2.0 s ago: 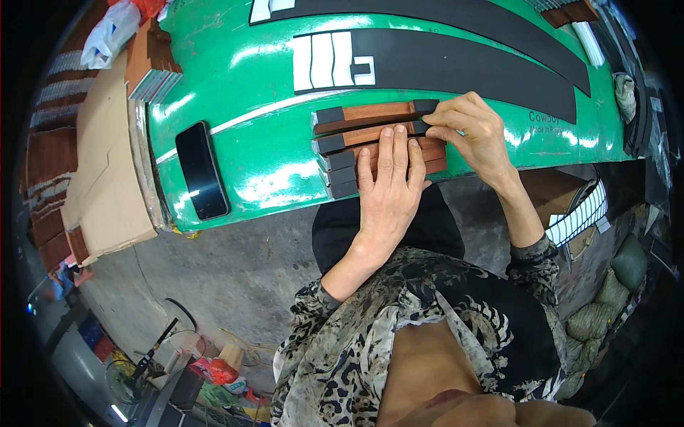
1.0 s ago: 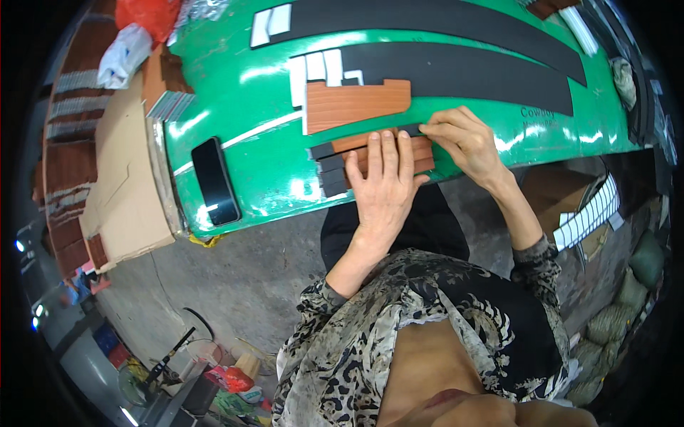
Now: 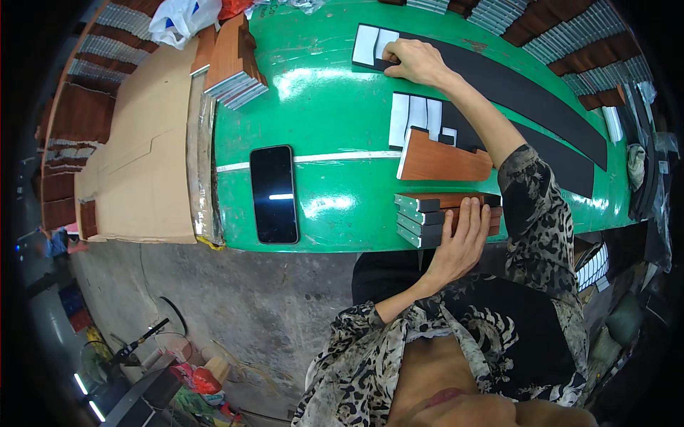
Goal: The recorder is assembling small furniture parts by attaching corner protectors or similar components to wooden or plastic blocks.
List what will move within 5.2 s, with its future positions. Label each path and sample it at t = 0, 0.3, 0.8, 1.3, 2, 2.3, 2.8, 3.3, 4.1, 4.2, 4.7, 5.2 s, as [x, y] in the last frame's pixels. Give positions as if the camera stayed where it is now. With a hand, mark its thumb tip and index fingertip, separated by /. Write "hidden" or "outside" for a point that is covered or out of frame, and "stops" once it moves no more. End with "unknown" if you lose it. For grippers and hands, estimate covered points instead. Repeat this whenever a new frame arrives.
black foam pad: [391, 56] [403, 52] [519, 175] [497, 214] [490, 210] [489, 210] [489, 210] [495, 210] stops
left hand: [478, 239]/[483, 208] [479, 236]/[485, 207] [464, 236]/[474, 209] [455, 238]/[466, 213] unknown
right hand: [387, 74]/[387, 59] [393, 70]/[405, 57] [510, 182]/[512, 165] [491, 216]/[494, 201] [488, 214]/[490, 200] [488, 213]/[489, 200] [487, 214]/[488, 201] [501, 211]/[504, 196] [453, 106]/[447, 96] [429, 83]/[423, 73] [414, 87]/[395, 66] [420, 82]/[404, 54]

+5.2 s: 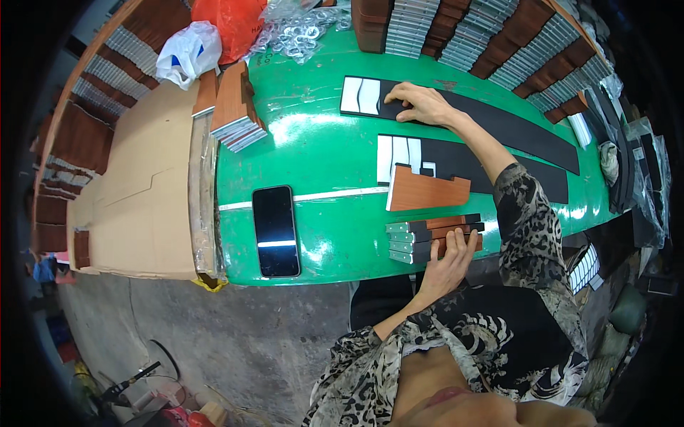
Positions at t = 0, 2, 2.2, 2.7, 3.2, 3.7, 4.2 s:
black foam pad: hidden hidden [388, 105] [411, 95] [500, 189] [480, 243] [472, 240]
left hand: [464, 255]/[473, 232] [459, 253]/[470, 230] [459, 252]/[469, 227] [460, 257]/[471, 234] [447, 254]/[455, 232] [441, 260]/[451, 239] [448, 261]/[454, 245]
right hand: [401, 124]/[386, 99] [398, 121]/[382, 110] [397, 116]/[383, 103] [401, 102]/[412, 92] [500, 199]/[496, 179] [480, 249]/[480, 234] [474, 247]/[476, 234]

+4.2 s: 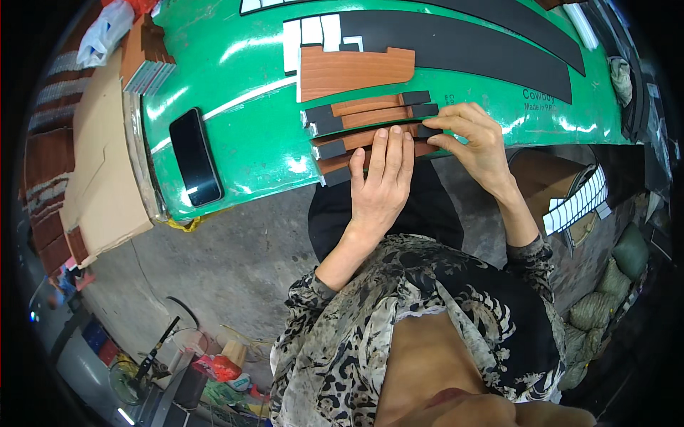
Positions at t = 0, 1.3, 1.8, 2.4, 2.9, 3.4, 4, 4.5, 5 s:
right hand: [433, 140]/[431, 121] [436, 138]/[429, 121] [436, 136]/[428, 120] [436, 136]/[428, 120] [437, 134]/[431, 120] [435, 134]/[428, 120] [445, 129]/[439, 110] [445, 134]/[436, 123] [437, 101]/[433, 90]

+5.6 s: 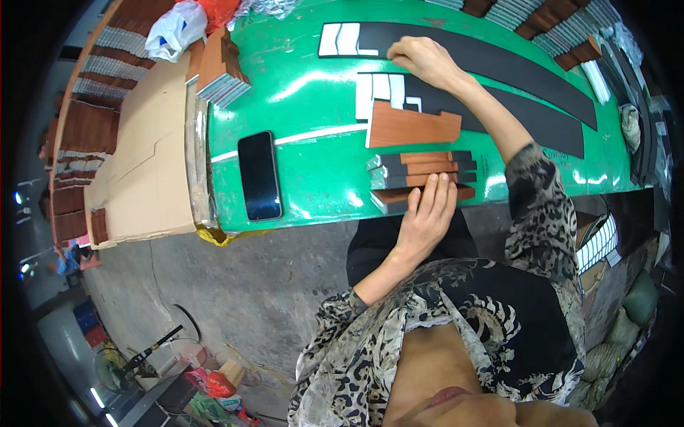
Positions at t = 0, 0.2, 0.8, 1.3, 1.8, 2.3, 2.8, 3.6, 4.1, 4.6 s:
black foam pad: hidden [368, 43] [387, 36] [498, 182] [467, 195] [459, 188] stops
right hand: [394, 62]/[395, 57] [372, 49]/[376, 41] [388, 28]/[387, 32] [498, 185]/[488, 173] [471, 203]/[472, 188] [468, 196]/[465, 182] stops

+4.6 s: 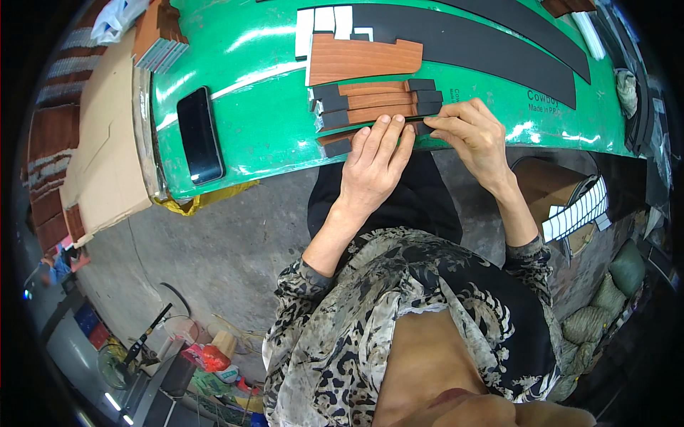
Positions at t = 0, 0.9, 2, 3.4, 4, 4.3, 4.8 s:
bunch of wood-grain blocks: hidden [375, 112] [373, 85] [364, 115] [373, 100] [375, 106] [400, 101]
single wood-grain block: [363, 59] [363, 59] [363, 59] [362, 91] [371, 77] [373, 82] [399, 79]
black foam pad: [422, 84] [422, 84] [420, 62] [408, 90] [423, 76] [422, 79] hidden
black foam pad: [429, 96] [429, 96] [427, 74] [414, 104] [425, 88] [424, 91] hidden
black foam pad: [429, 108] [429, 108] [427, 84] [418, 118] [426, 104] [428, 107] hidden
black foam pad: [423, 127] [427, 127] [421, 96] [414, 127] [424, 117] [428, 122] hidden
right hand: [435, 135]/[431, 119] [442, 137]/[440, 119] [419, 118]/[422, 56] [394, 143]/[415, 74] [451, 80]/[425, 52] [447, 83]/[468, 22] [286, 107]/[307, 32]

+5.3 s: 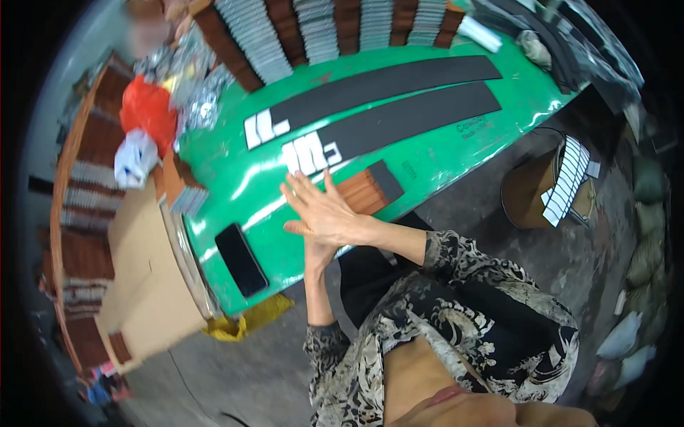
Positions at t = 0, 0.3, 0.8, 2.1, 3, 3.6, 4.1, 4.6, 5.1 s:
bunch of wood-grain blocks: [361, 193] [365, 184] [358, 196] [411, 172] outside outside outside [466, 0] [466, 0]
single wood-grain block: [353, 179] [357, 171] [350, 181] [407, 152] [446, 6] outside [450, 6] hidden hidden
left hand: [359, 225]/[333, 195] [354, 226]/[331, 196] [358, 230]/[313, 191] [395, 188]/[353, 133] [451, 177]/[449, 152] [457, 175]/[454, 151] [460, 173]/[457, 150] [469, 171]/[464, 150] [457, 175]/[458, 166]
right hand: [285, 228]/[287, 184] [296, 214]/[293, 172] [363, 170]/[361, 124] [444, 195]/[431, 149] outside/[463, 4] outside outside/[462, 5] [468, 21]/[467, 20] [372, 129]/[364, 131]

